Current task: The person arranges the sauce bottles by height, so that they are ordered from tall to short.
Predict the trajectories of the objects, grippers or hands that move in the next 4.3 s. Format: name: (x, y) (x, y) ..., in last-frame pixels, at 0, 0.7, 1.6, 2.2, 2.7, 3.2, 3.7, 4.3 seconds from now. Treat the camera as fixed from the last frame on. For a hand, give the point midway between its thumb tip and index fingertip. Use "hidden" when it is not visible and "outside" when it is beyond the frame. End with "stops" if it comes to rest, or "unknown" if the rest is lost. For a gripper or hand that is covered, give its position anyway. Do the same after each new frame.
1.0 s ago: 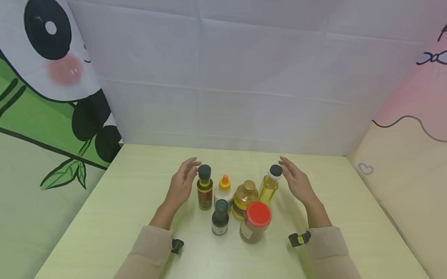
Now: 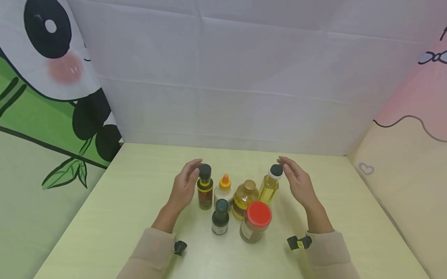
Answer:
left hand: (194, 165) (199, 168) (201, 169) stops
right hand: (275, 161) (272, 165) (267, 169) (266, 170) (265, 170) (265, 171) (265, 170) (264, 165)

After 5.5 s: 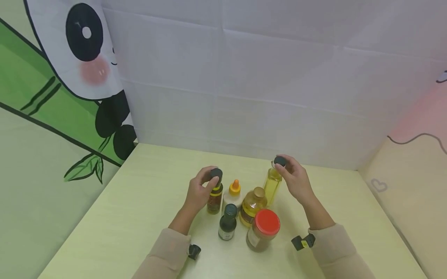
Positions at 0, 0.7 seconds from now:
clear bottle of pale yellow oil with dark cap: (273, 181) (268, 173)
right hand: (269, 161) (264, 153)

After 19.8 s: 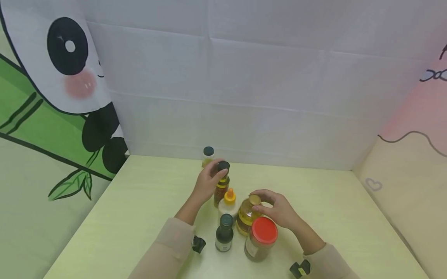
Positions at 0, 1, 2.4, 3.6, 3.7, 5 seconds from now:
dark sauce bottle with black cap and yellow-red label: (221, 187) (226, 179) stops
left hand: (219, 166) (223, 158) (224, 155) (220, 159) (218, 161) (217, 176)

